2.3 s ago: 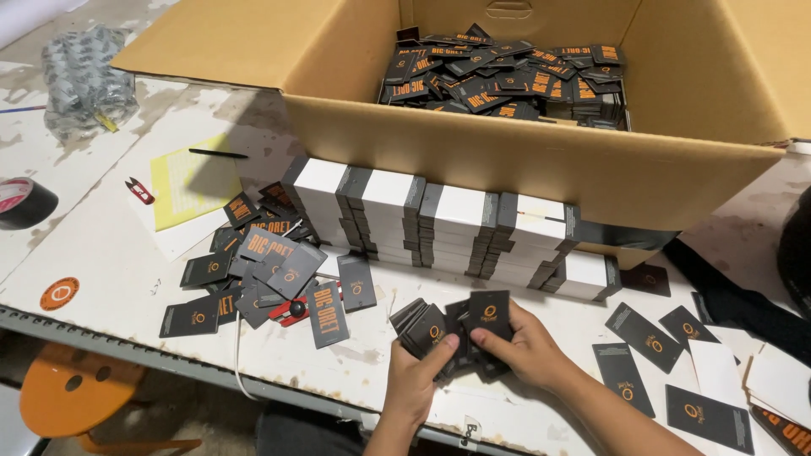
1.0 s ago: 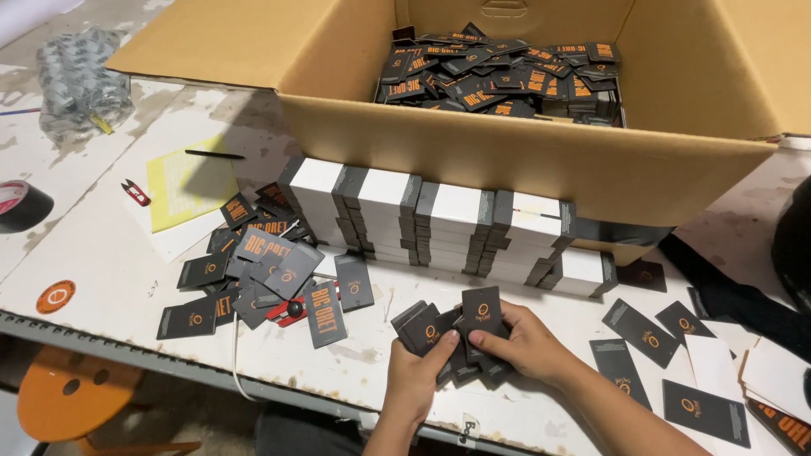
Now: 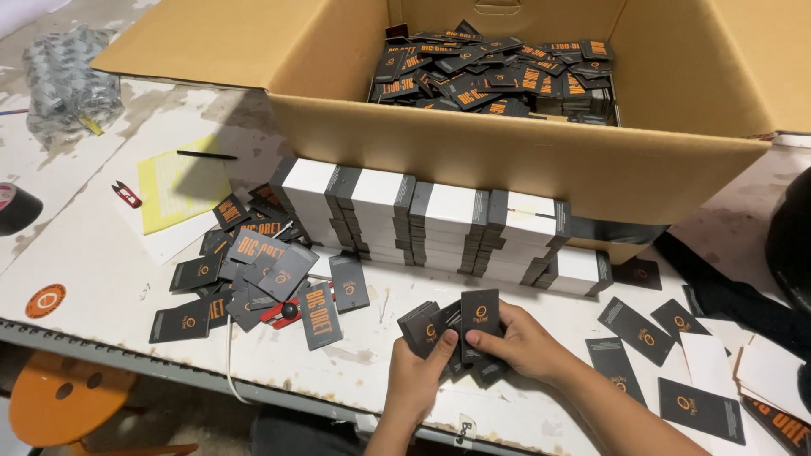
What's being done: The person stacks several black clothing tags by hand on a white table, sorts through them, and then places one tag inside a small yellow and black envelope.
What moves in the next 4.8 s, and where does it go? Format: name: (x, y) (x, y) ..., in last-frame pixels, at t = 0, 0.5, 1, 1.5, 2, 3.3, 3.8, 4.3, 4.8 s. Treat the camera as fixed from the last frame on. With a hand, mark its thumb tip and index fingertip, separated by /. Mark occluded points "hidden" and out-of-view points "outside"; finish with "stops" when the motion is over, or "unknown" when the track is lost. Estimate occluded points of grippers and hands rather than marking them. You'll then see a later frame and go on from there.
stack of black clothing tags: (454, 332) (453, 331) (456, 328) (462, 326) (450, 337) (511, 380) (506, 396) (515, 397) (502, 402)
left hand: (453, 330)/(440, 335) (451, 333)/(444, 325) (444, 333)/(429, 341) (445, 332)/(436, 367) (410, 349)/(424, 314) (494, 391)/(506, 366) (503, 413)/(496, 384) (474, 408)/(494, 398) (499, 419)/(493, 388)
right hand: (468, 334)/(460, 326) (469, 332)/(461, 319) (473, 331)/(464, 313) (477, 326)/(472, 312) (457, 365)/(446, 317) (540, 399)/(521, 373) (526, 409)/(521, 394) (513, 406)/(520, 382) (518, 412)/(523, 395)

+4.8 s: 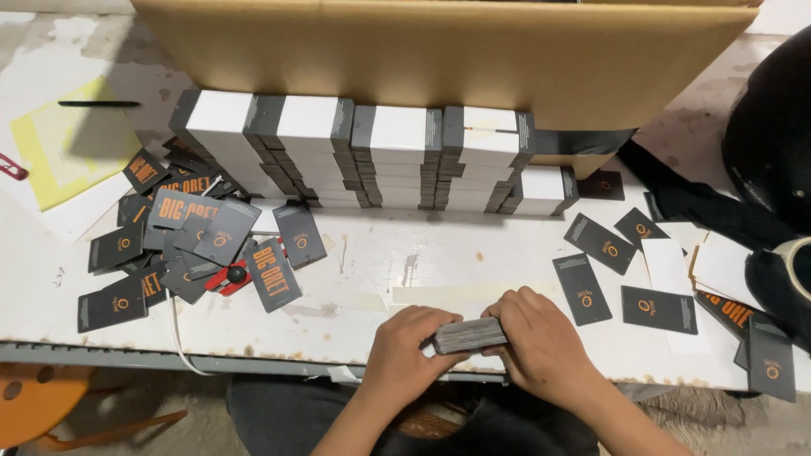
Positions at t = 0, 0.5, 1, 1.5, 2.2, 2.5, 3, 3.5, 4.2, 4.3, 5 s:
stack of black clothing tags: (470, 334) (477, 336) (471, 337) (477, 333) (478, 307) (460, 318) (459, 309) (475, 320) (467, 310) (468, 307) (486, 304)
left hand: (469, 351)/(460, 323) (475, 352)/(467, 323) (472, 349)/(466, 320) (484, 345)/(470, 320) (490, 322)/(477, 298) (487, 319)/(462, 332) (485, 318)/(457, 328) (498, 339)/(473, 295) (473, 318)/(466, 302) (476, 318)/(466, 298) (475, 315)/(466, 305)
right hand: (487, 340)/(491, 324) (564, 277)/(467, 276) (517, 319)/(451, 307) (496, 340)/(496, 296) (535, 258)/(511, 261) (421, 233)/(442, 259) (441, 234)/(462, 259) (491, 319)/(474, 293) (488, 319)/(494, 306) (469, 318)/(465, 268) (499, 313)/(486, 293)

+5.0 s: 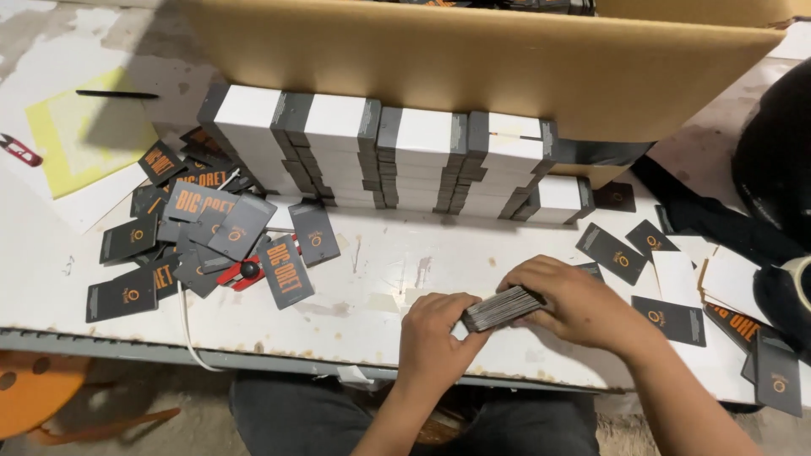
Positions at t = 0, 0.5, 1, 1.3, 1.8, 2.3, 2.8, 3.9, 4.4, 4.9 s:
stack of black clothing tags: (502, 309) (511, 303) (510, 301) (510, 301) (505, 304) (465, 330) (482, 321) (482, 324) (473, 329) (467, 324)
white and yellow paper wrapper: (730, 280) (730, 280) (678, 283) (644, 286) (585, 290) (488, 306) (491, 341) (486, 339) (489, 346) (480, 335)
left hand: (492, 320)/(483, 310) (479, 315)/(487, 321) (478, 325)/(488, 311) (487, 322)/(490, 310) (504, 321)/(488, 302) (481, 334)/(471, 313) (460, 329)/(454, 289) (468, 332)/(472, 305) (480, 337)/(473, 307) (481, 373)/(473, 308)
right hand: (514, 319)/(502, 299) (523, 313)/(515, 295) (684, 268)/(710, 253) (710, 281)/(708, 280) (622, 339)/(609, 323) (512, 351)/(521, 319) (521, 392)/(507, 352) (498, 375)/(511, 353) (482, 348)/(477, 306) (477, 335)/(478, 303)

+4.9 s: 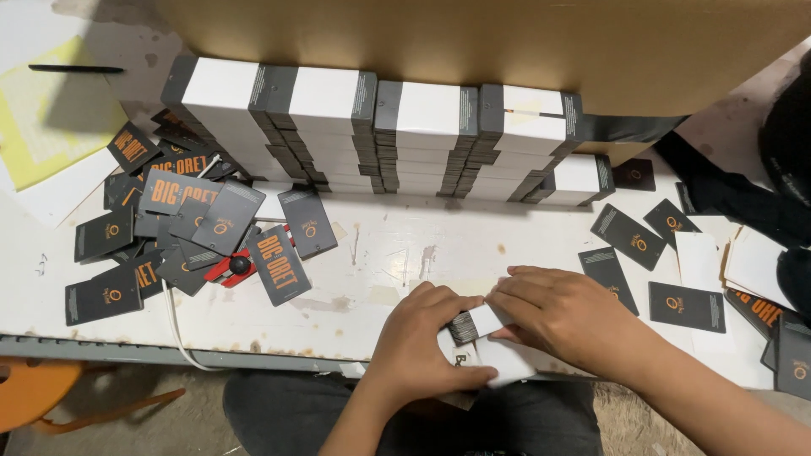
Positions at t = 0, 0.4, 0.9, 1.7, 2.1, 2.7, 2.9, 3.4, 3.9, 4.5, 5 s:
stack of black clothing tags: (479, 323) (476, 316) (475, 320) (493, 317) (501, 315) (497, 375) (525, 449) (531, 452) (528, 449) (498, 362) (488, 339)
white and yellow paper wrapper: (494, 336) (490, 328) (490, 328) (495, 322) (497, 319) (503, 399) (515, 432) outside outside (503, 371) (499, 353)
left hand: (496, 376)/(484, 303) (497, 328)/(483, 298) (499, 331)/(479, 302) (460, 312)/(476, 335) (490, 332)/(461, 335) (519, 415)/(505, 369) (528, 434)/(524, 423) (513, 450)/(533, 454) (493, 402)/(509, 406) (475, 365)/(488, 346) (471, 341)/(483, 331)
right hand: (490, 335)/(491, 300) (494, 319)/(504, 304) (498, 325)/(493, 305) (511, 307)/(517, 319) (518, 343)/(549, 249) (538, 378)/(547, 382) (530, 417)/(543, 420) (545, 445)/(583, 452) (536, 442)/(518, 412) (508, 418)/(488, 326) (489, 349)/(482, 318)

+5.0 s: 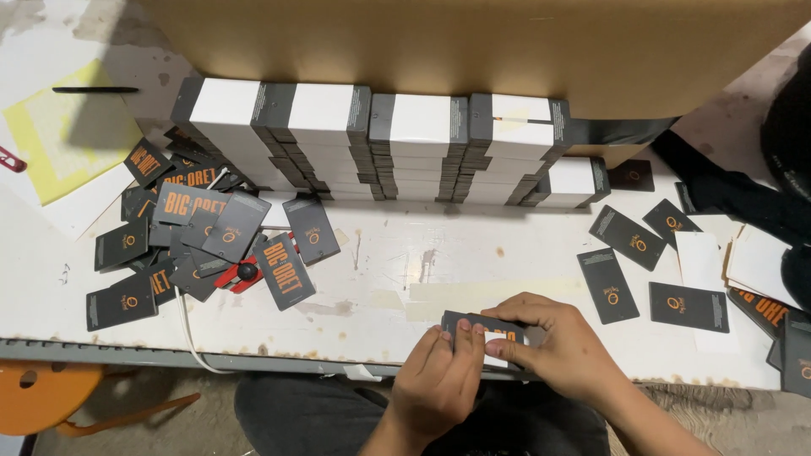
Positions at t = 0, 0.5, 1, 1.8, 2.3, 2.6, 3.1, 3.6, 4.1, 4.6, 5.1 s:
white and yellow paper wrapper: (495, 351) (488, 360) (486, 345) (483, 350) (484, 358) (485, 365) (484, 368) (466, 312) (479, 348) (481, 353) (488, 362)
left hand: (466, 339)/(478, 330) (467, 331)/(460, 374) (462, 327)/(464, 327) (467, 319)/(474, 307) (474, 315)/(476, 304) (475, 315)/(473, 313) (471, 317)/(470, 321) (467, 311)/(467, 309) (459, 383)/(430, 328) (482, 388)/(455, 317) (464, 374)/(460, 341)
right hand: (487, 348)/(480, 318) (481, 353)/(473, 325) (480, 377)/(476, 311) (486, 373)/(494, 340) (488, 360)/(499, 353) (497, 356)/(502, 358) (499, 370)/(504, 363) (495, 365)/(501, 355) (501, 399)/(516, 342) (519, 366)/(490, 308) (504, 354)/(453, 314)

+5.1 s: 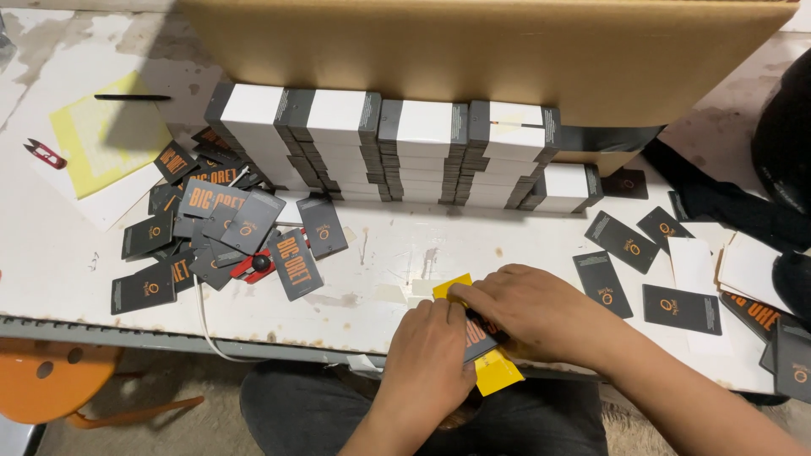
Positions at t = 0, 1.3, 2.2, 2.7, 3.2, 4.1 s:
left hand: (462, 360)/(458, 329) (468, 371)/(446, 331) (455, 358)/(441, 344) (447, 349)/(458, 319) (449, 351)/(455, 315) (478, 370)/(444, 299)
right hand: (500, 340)/(452, 301) (516, 349)/(460, 289) (514, 334)/(475, 304) (495, 344)/(452, 299) (521, 331)/(454, 290) (534, 373)/(481, 271)

